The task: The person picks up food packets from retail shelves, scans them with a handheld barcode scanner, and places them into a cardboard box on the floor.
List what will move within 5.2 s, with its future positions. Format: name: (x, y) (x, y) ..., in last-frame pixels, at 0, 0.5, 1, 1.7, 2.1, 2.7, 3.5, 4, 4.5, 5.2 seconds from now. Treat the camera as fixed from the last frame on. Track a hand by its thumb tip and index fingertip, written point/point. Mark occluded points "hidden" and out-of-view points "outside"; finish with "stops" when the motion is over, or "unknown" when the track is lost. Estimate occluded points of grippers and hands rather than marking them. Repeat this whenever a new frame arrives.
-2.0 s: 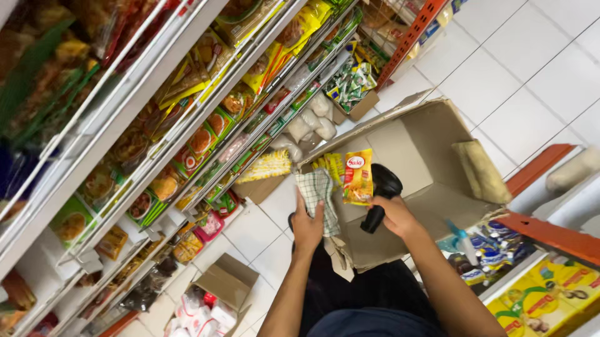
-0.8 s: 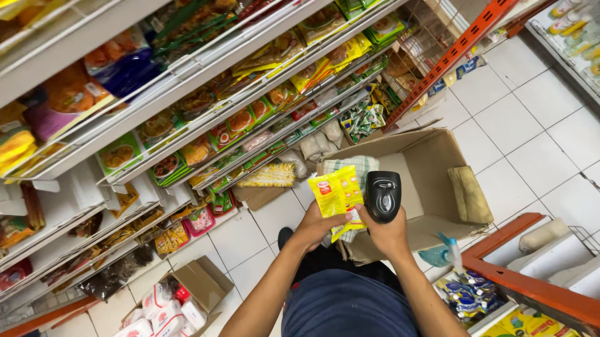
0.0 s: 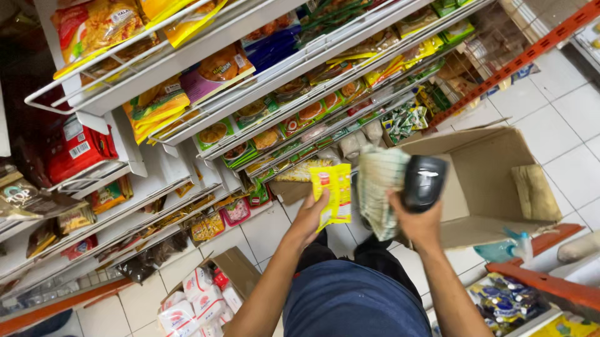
black handheld barcode scanner: (423, 183) (386, 222) (444, 231) (429, 201) (454, 177) (400, 189) (414, 234) (392, 198) (357, 213) (369, 205)
yellow Sasa seasoning packet: (332, 195) (327, 196) (348, 220) (334, 213) (336, 192) (350, 202) (362, 205) (343, 191) (327, 171) (333, 166)
green and white checked cloth: (380, 187) (360, 228) (393, 225) (387, 210) (407, 136) (391, 164) (405, 213) (401, 224) stops
left hand: (326, 191)/(336, 183) (317, 185)/(335, 184) (346, 209)/(361, 209) (333, 200)/(352, 199) (335, 174)/(359, 174) (348, 187)/(367, 190) (361, 199)/(376, 196) (346, 213)/(350, 191) (320, 188)/(324, 170) (336, 194)/(338, 171)
right hand: (389, 194)/(398, 197) (362, 236)/(376, 225) (411, 232)/(420, 227) (402, 214)/(412, 202) (437, 200)/(442, 182) (391, 203)/(405, 191) (416, 249)/(421, 228) (363, 210)/(372, 199) (339, 228)/(353, 209) (342, 219)/(357, 190)

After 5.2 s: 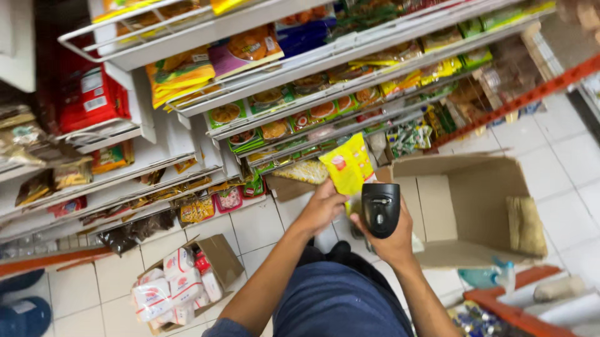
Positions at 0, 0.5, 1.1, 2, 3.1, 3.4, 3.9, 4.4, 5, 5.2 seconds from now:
black handheld barcode scanner: (381, 209) (379, 163) (327, 151) (220, 26) (224, 47) (378, 125) (471, 211) (401, 205) (395, 195) (398, 192)
yellow Sasa seasoning packet: (349, 168) (337, 165) (275, 136) outside outside outside hidden hidden hidden hidden
left hand: (348, 194)/(353, 172) (313, 184)/(312, 172) (248, 160)/(227, 143) (113, 45)/(88, 15) (132, 54)/(94, 18) (315, 138)/(313, 124) (425, 223)/(427, 216) (419, 225)/(405, 218) (431, 216)/(422, 213) (432, 213)/(423, 212)
right hand: (353, 218)/(372, 193) (361, 188)/(351, 162) (290, 167)/(296, 145) (174, 46)/(203, 6) (185, 63)/(197, 22) (336, 125)/(341, 103) (449, 211)/(450, 210) (391, 211)/(394, 209) (382, 198)/(389, 196) (387, 196)/(393, 194)

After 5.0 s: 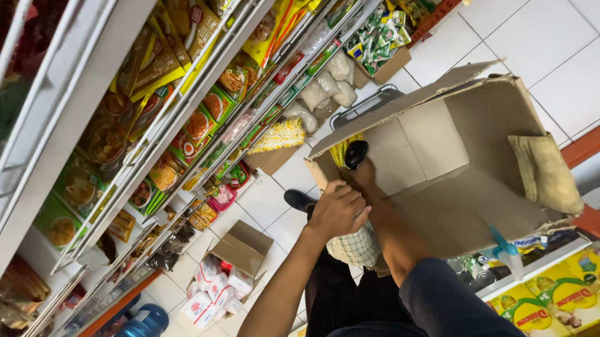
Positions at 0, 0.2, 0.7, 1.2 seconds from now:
black handheld barcode scanner: (355, 154) (356, 150) (382, 153) (372, 154)
bunch of yellow seasoning packets: (343, 151) (342, 148) (359, 148) (360, 145)
right hand: (340, 167)/(349, 158) (344, 163)/(352, 155) (367, 163)/(379, 158) (362, 170)/(370, 159)

